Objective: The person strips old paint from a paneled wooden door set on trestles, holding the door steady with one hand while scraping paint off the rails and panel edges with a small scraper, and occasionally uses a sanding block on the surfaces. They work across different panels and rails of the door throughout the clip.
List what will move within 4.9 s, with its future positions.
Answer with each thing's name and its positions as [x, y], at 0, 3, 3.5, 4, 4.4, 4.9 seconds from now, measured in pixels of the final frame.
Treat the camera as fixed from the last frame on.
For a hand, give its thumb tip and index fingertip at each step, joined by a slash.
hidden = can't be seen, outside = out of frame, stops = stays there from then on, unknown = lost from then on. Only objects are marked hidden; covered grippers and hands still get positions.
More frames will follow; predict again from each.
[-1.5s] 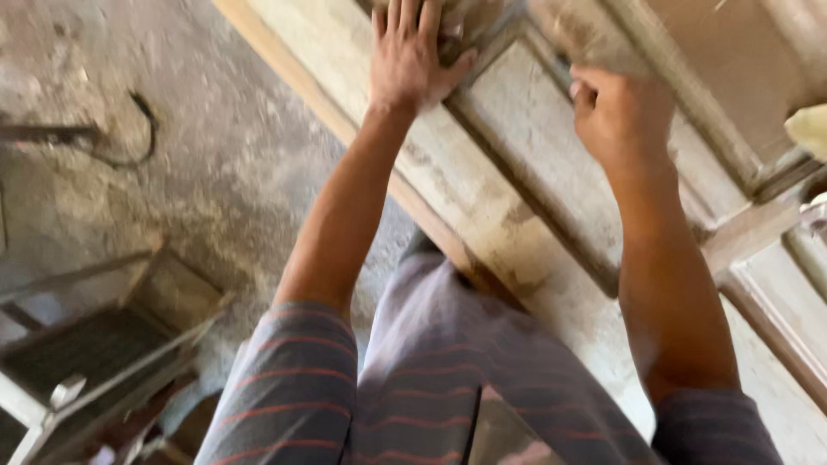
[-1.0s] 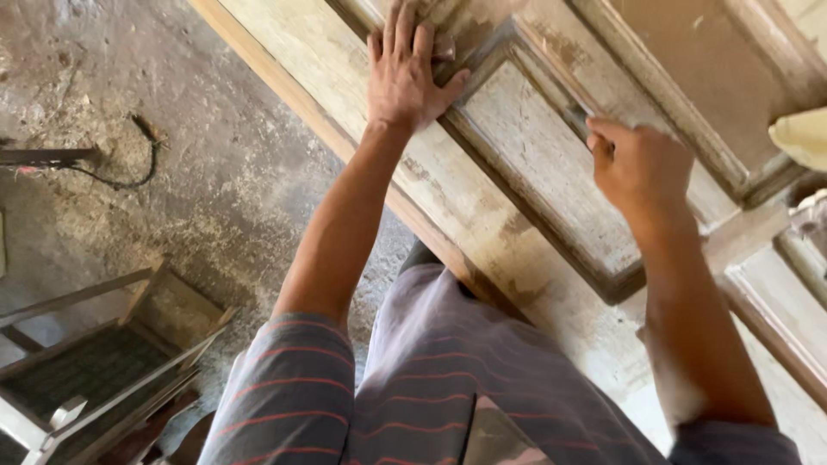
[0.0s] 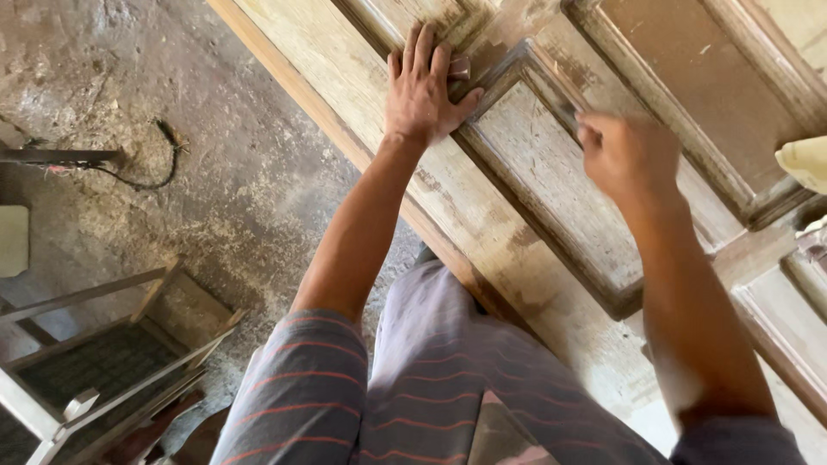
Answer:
small dark-handled scraper: [579, 123] [622, 178] [651, 244] [608, 362] [563, 352] [568, 308]
small brown sanding block: [457, 67] hidden [455, 65] [447, 102] [474, 165] [482, 165]
right hand: [578, 121]/[574, 109] [624, 182]/[617, 172] [644, 250]/[651, 229] [594, 365]/[630, 363] [543, 352]/[580, 350] [550, 317]/[583, 303]

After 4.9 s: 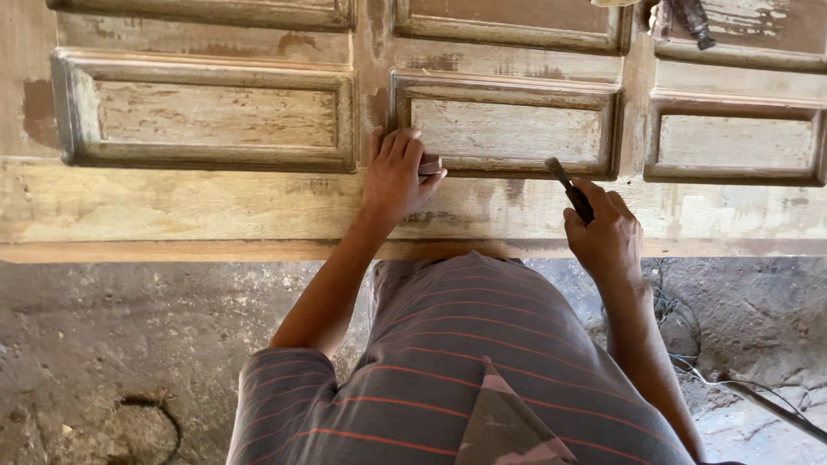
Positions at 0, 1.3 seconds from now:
small dark-handled scraper: [574, 192] [674, 153]
right hand: [570, 210]/[579, 181] [693, 142]/[704, 133]

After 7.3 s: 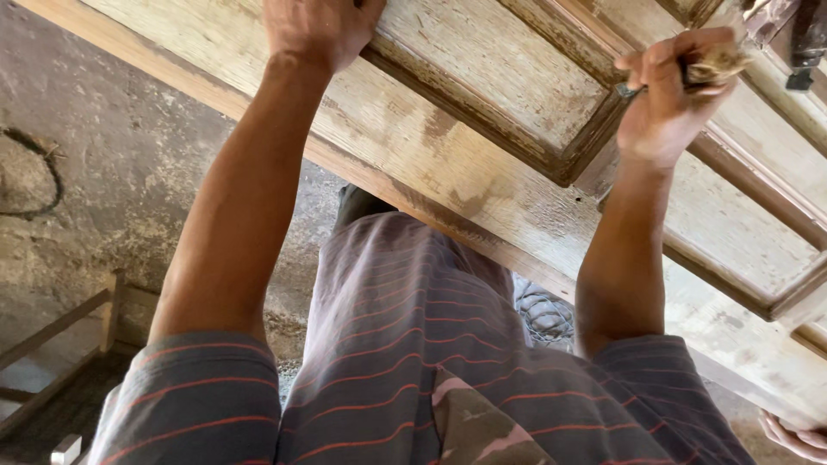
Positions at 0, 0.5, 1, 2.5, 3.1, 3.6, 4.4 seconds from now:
small dark-handled scraper: [678, 78] [650, 126] [576, 176] [493, 174] [421, 83] [445, 76] [507, 89]
small brown sanding block: hidden hidden outside [233, 19] [249, 20] [245, 12] outside
right hand: [663, 43]/[664, 57] [678, 122]/[615, 111] [554, 139]/[560, 153] [479, 151]/[495, 146] [404, 67]/[425, 54] [424, 57]/[444, 44] [509, 94]/[527, 76]

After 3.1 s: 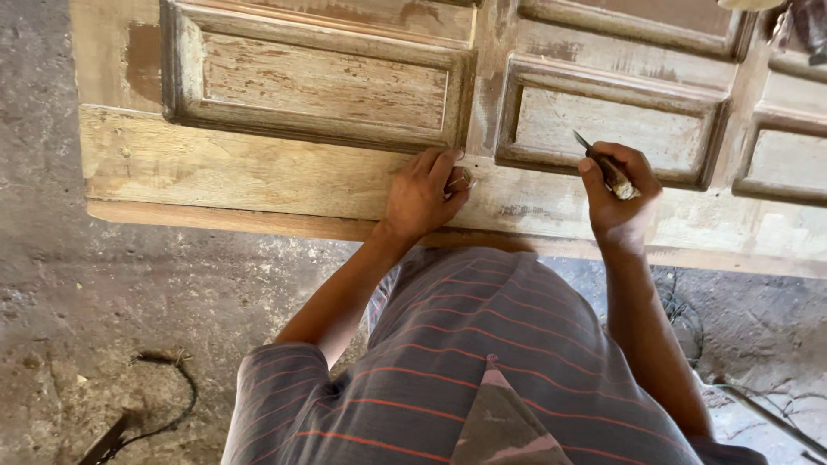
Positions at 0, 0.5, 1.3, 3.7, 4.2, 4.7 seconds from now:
small dark-handled scraper: [606, 167] [623, 156] [623, 144] [522, 63] [557, 64] [540, 55]
small brown sanding block: [457, 180] [456, 176] [426, 141] [397, 113] [400, 112] [404, 112]
left hand: [463, 185]/[457, 154] [463, 179]/[456, 151] [429, 145]/[406, 115] [416, 108]/[372, 103] [420, 103]/[370, 95] [423, 99]/[371, 91]
right hand: [586, 162]/[600, 149] [599, 151]/[611, 139] [629, 146]/[635, 131] [541, 69]/[529, 63] [545, 67]/[537, 61] [549, 64]/[538, 56]

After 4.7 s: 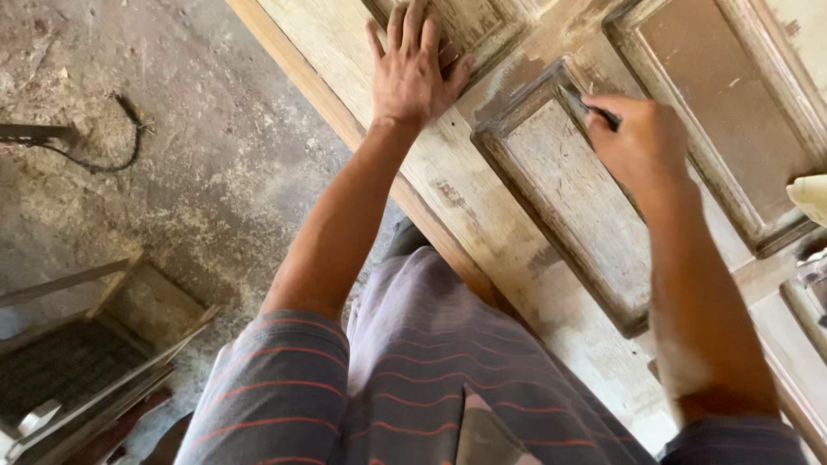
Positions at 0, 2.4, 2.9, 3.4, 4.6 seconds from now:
small dark-handled scraper: [598, 112] [527, 190] [502, 159] [513, 178] [504, 170]
small brown sanding block: [446, 54] hidden hidden [446, 57] [458, 132]
right hand: [599, 126]/[596, 112] [523, 196]/[519, 176] [518, 191]/[512, 170] [516, 193]/[514, 171] [496, 193]/[512, 172]

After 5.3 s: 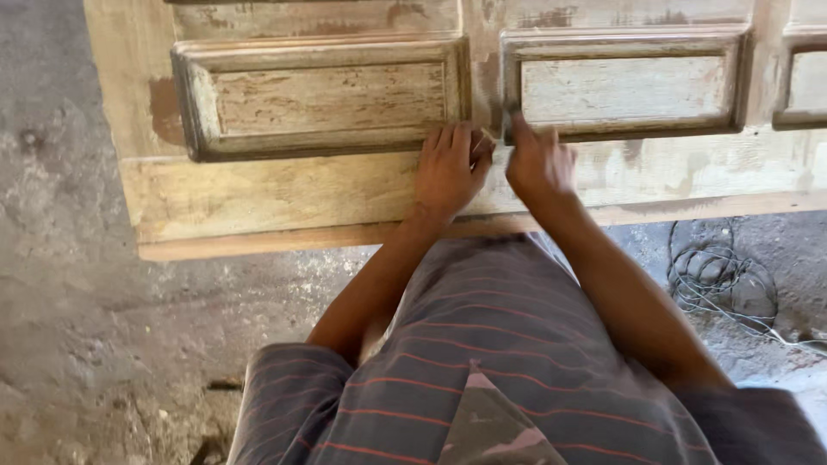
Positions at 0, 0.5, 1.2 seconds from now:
small dark-handled scraper: [513, 125] [603, 127] [609, 33]
small brown sanding block: [479, 143] [478, 151] [449, 132]
left hand: [487, 150]/[473, 132] [488, 160]/[475, 132] [446, 122]/[431, 102]
right hand: [516, 148]/[514, 116] [588, 150]/[599, 115] [604, 33]/[627, 14]

